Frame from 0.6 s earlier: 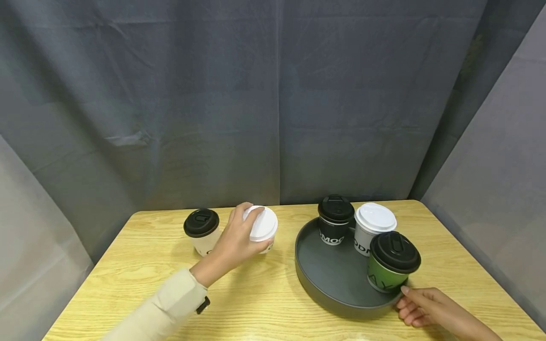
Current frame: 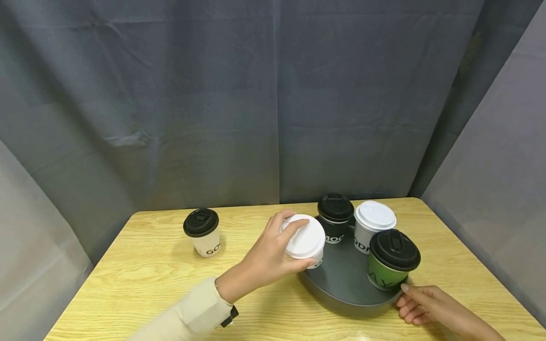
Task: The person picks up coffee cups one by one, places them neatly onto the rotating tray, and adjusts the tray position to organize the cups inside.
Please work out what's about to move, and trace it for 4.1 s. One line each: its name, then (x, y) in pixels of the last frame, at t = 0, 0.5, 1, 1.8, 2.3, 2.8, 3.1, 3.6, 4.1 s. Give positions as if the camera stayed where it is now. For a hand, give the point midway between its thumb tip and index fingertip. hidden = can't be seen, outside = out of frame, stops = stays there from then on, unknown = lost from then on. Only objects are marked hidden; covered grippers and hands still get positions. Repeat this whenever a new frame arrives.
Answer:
white paper cup with white lid: (305, 242) (338, 257) (354, 268) (359, 269) (359, 269) (355, 270) (355, 270) (355, 270) (366, 271)
left hand: (318, 241) (350, 256) (367, 269) (373, 271) (373, 266) (332, 258) (314, 261) (311, 265) (317, 281)
right hand: (405, 295) (404, 295) (404, 295) (404, 295) (405, 295) (403, 299) (395, 304) (393, 306) (404, 295)

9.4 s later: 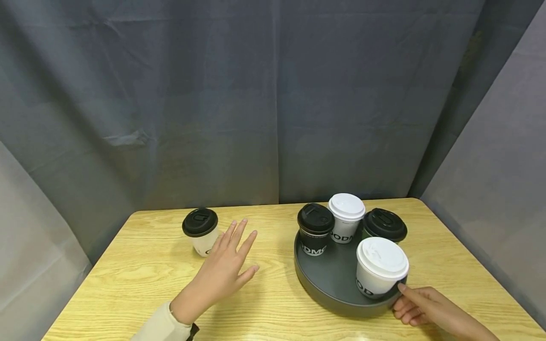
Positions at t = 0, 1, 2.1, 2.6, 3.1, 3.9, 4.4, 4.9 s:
white paper cup with black lid: (202, 232) (202, 232) (206, 232) (241, 229) (288, 247) (330, 265) (332, 266) hidden
left hand: (265, 247) (222, 214) (222, 217) (255, 219) (302, 240) (345, 260) (349, 260) unknown

